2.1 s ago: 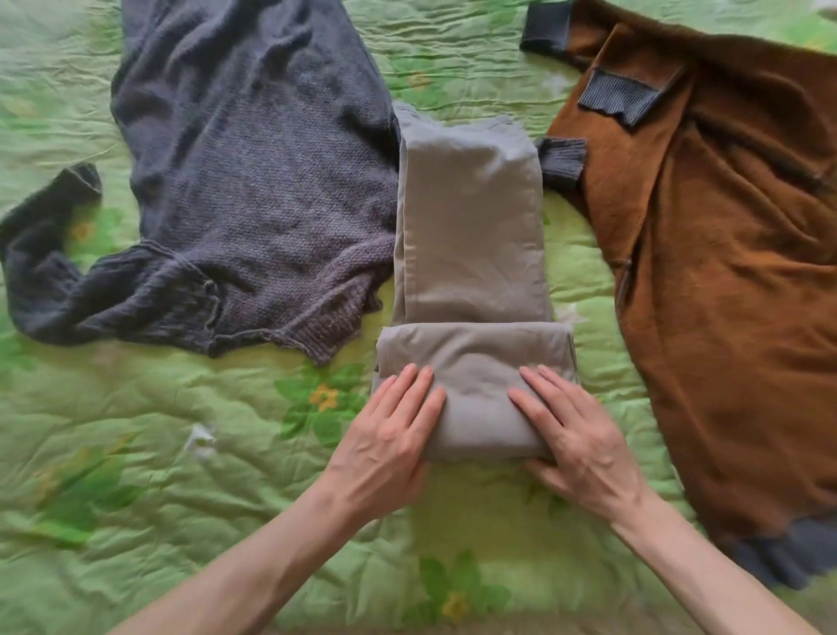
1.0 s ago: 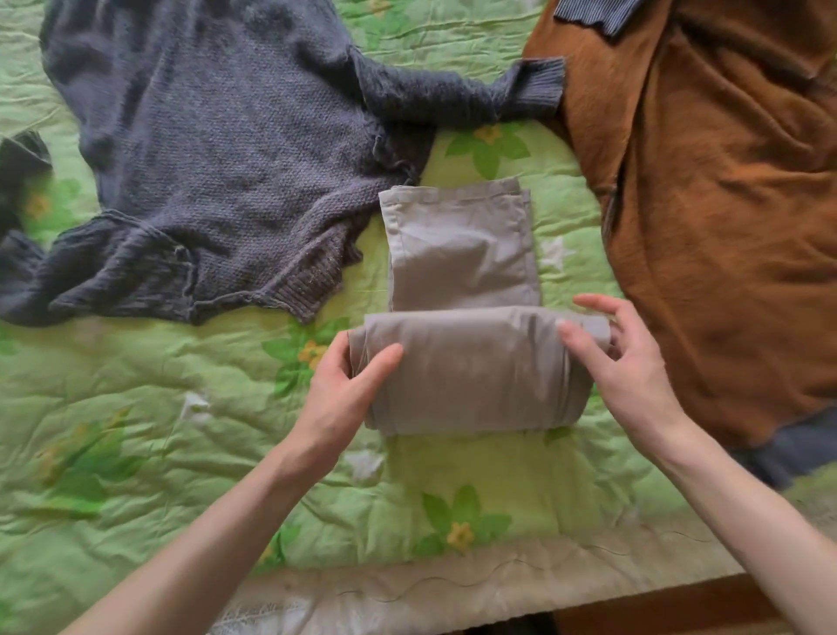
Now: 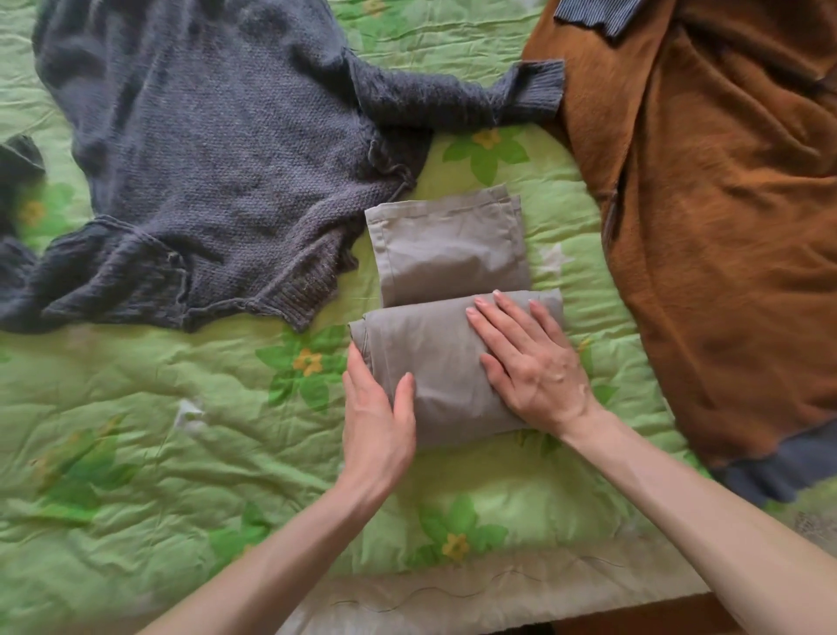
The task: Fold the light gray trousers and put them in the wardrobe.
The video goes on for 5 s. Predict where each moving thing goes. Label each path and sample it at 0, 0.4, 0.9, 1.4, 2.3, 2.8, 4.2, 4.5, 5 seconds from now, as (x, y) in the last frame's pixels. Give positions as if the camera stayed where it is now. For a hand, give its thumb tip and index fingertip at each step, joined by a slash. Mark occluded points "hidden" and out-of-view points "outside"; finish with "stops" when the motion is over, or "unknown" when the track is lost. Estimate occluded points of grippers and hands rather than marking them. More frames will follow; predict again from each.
light gray trousers: (451, 327) (456, 326) (462, 358) (455, 333) (446, 312) (455, 324) hidden hidden hidden
left hand: (406, 377)/(350, 342) (421, 449)/(429, 353) (425, 449)/(438, 393) (393, 335)/(351, 310) (420, 315)/(372, 311) (403, 317)/(382, 305) unknown
right hand: (486, 347)/(477, 304) (490, 415)/(482, 349) (533, 426)/(509, 373) (518, 305)/(543, 270) (474, 289)/(489, 238) (496, 298)/(500, 284) unknown

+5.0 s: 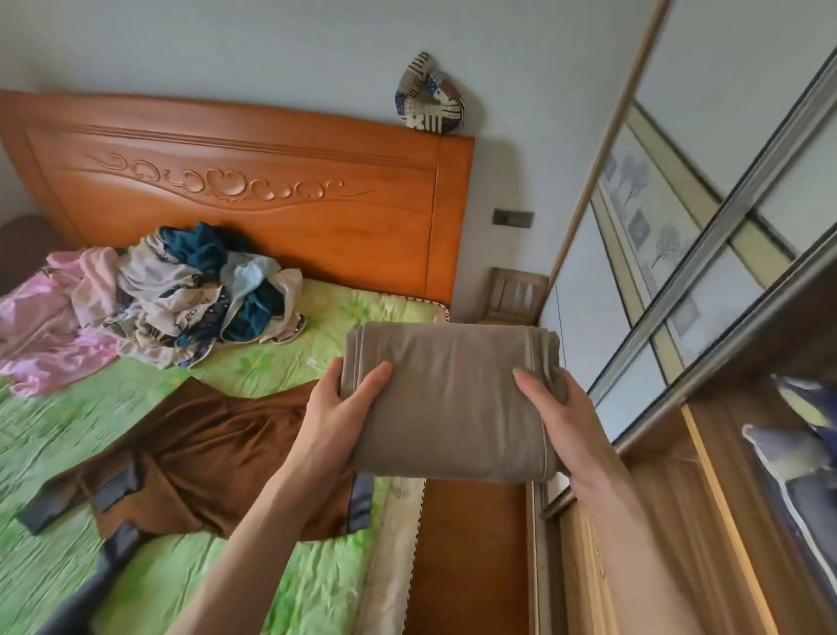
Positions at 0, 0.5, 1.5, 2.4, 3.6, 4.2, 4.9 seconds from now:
light gray trousers: (452, 401) (572, 335) (823, 225) outside outside outside hidden
left hand: (385, 359)/(379, 355) (510, 295)/(496, 293) (772, 170)/(761, 195) outside outside outside (473, 234)/(456, 214)
right hand: (520, 367)/(522, 357) (653, 328)/(641, 325) outside outside outside outside (533, 231)/(546, 207)

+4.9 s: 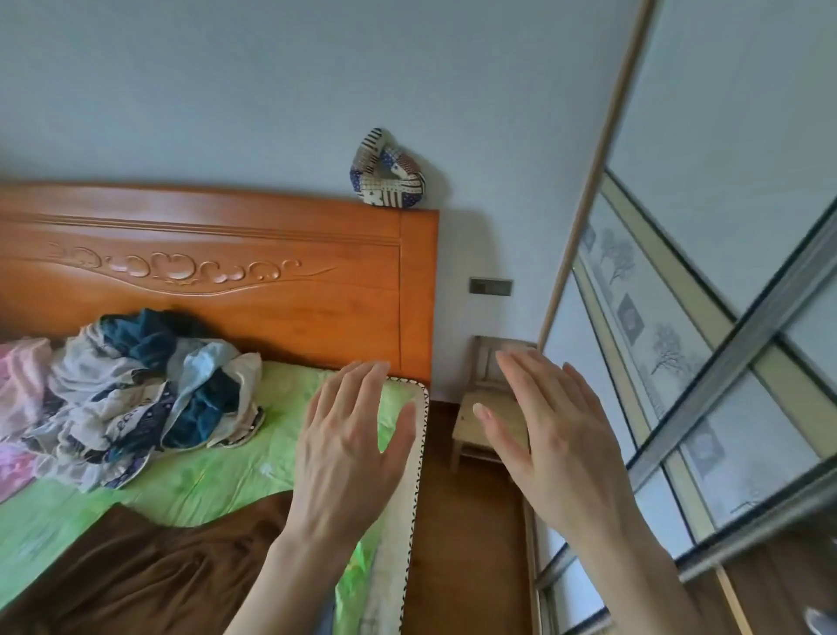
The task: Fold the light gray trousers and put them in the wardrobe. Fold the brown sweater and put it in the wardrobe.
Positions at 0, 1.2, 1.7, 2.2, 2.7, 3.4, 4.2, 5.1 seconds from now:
brown sweater with gray trim: (150, 576) (150, 576) (150, 576) (150, 576) (150, 576) (97, 623) (123, 620) (124, 613)
left hand: (404, 404)/(383, 369) (63, 583)/(14, 598) outside outside outside outside outside (41, 633)/outside
right hand: (485, 407)/(505, 358) (129, 485)/(111, 450) (30, 554)/(10, 521) (19, 557)/(7, 536) (35, 591)/(15, 575) (65, 596)/(60, 587) (167, 498)/(169, 492) (101, 568)/(92, 554)

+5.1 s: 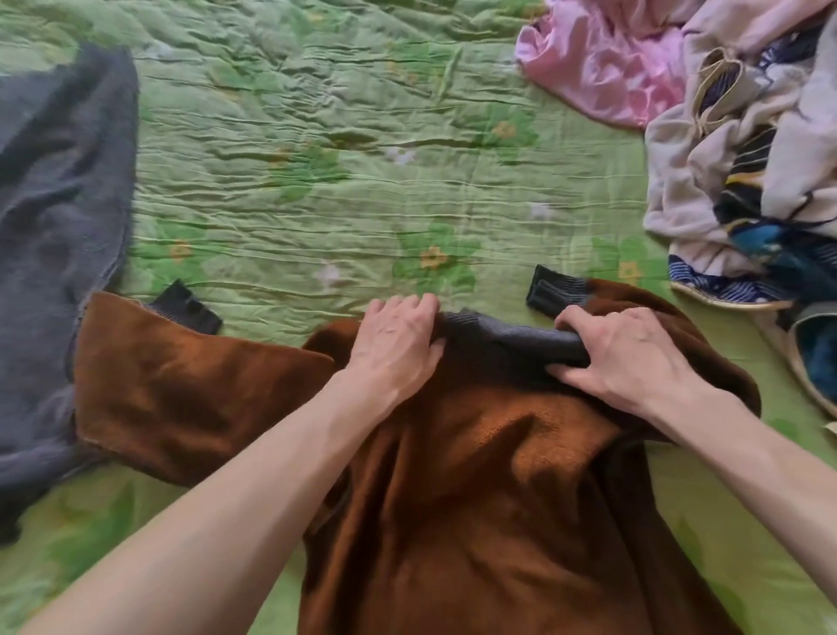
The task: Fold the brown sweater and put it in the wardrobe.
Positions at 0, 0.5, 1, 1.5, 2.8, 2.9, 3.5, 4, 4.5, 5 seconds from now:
brown sweater with gray trim: (490, 484) (474, 528) hidden hidden hidden outside outside (421, 499) (412, 498) (421, 503)
left hand: (444, 333)/(432, 311) (320, 423)/(226, 396) unknown
right hand: (546, 367)/(561, 331) outside unknown

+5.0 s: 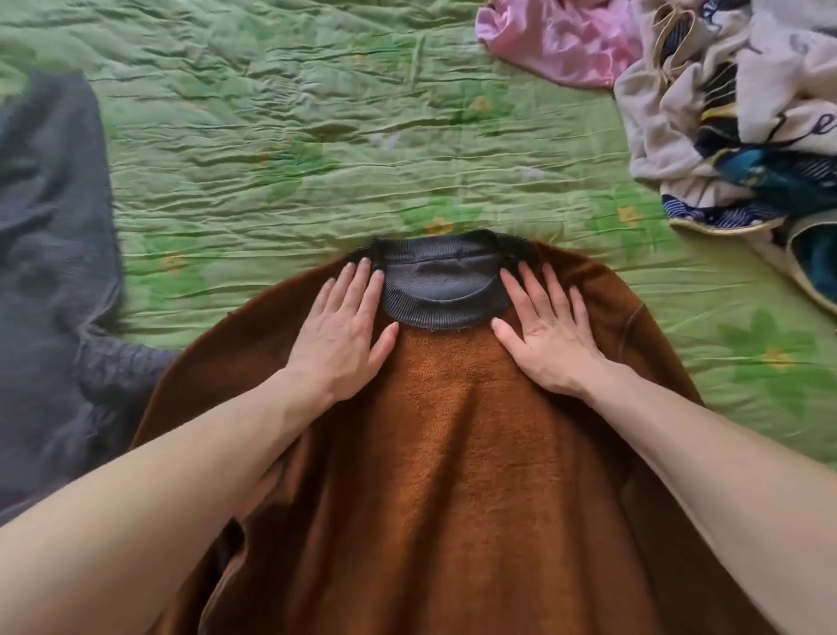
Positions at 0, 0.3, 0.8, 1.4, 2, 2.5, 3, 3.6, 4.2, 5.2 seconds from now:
brown sweater with gray trim: (458, 478) (458, 478) (425, 521) (456, 528) (471, 505) (478, 496) (488, 486) (470, 492) (457, 499) (432, 431)
left hand: (396, 322)/(375, 268) (482, 375)/(450, 319) (627, 416)/(612, 353) (665, 422)/(620, 343) (697, 402)/(677, 325) (680, 365)/(692, 326) (683, 331)/(682, 305) (800, 433)/(775, 377) (790, 383)/(774, 364) (782, 444)/(740, 381)
right hand: (497, 321)/(506, 271) (534, 335)/(523, 290) (677, 415)/(671, 408) outside outside outside outside outside outside outside

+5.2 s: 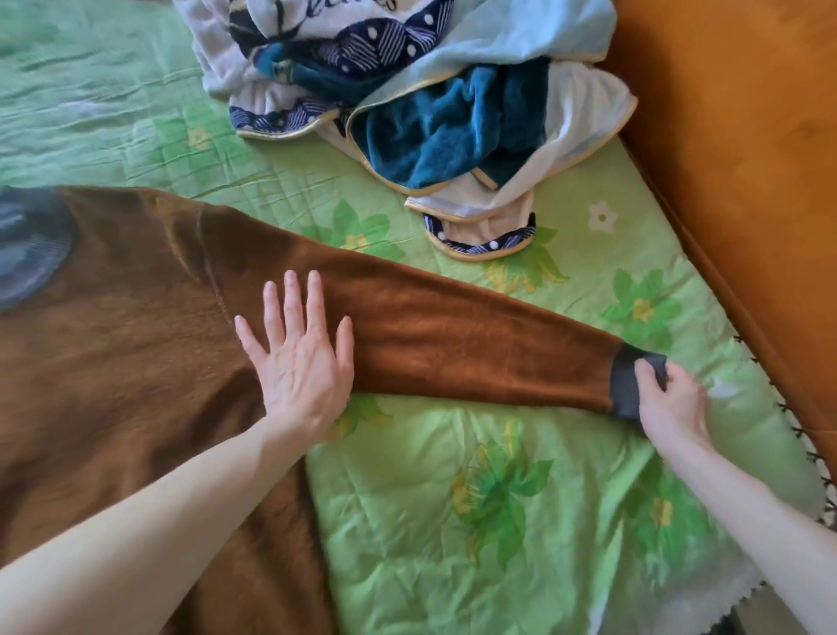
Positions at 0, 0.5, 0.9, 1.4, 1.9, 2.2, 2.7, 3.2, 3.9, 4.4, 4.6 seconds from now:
brown sweater with gray trim: (144, 412) (75, 453) outside (71, 543) (74, 543) (1, 543) outside outside outside outside outside
left hand: (345, 320)/(309, 276) (339, 304)/(352, 309) (192, 330)/(209, 358) outside (66, 417)/(30, 433) outside outside outside outside outside outside
right hand: (640, 361)/(637, 378) (452, 275)/(457, 298) (188, 374)/(188, 378) (256, 282)/(288, 277) (352, 283)/(326, 276) (292, 285)/(279, 273) (223, 239)/(227, 231) (185, 236)/(215, 241) (109, 319)/(100, 272) outside outside

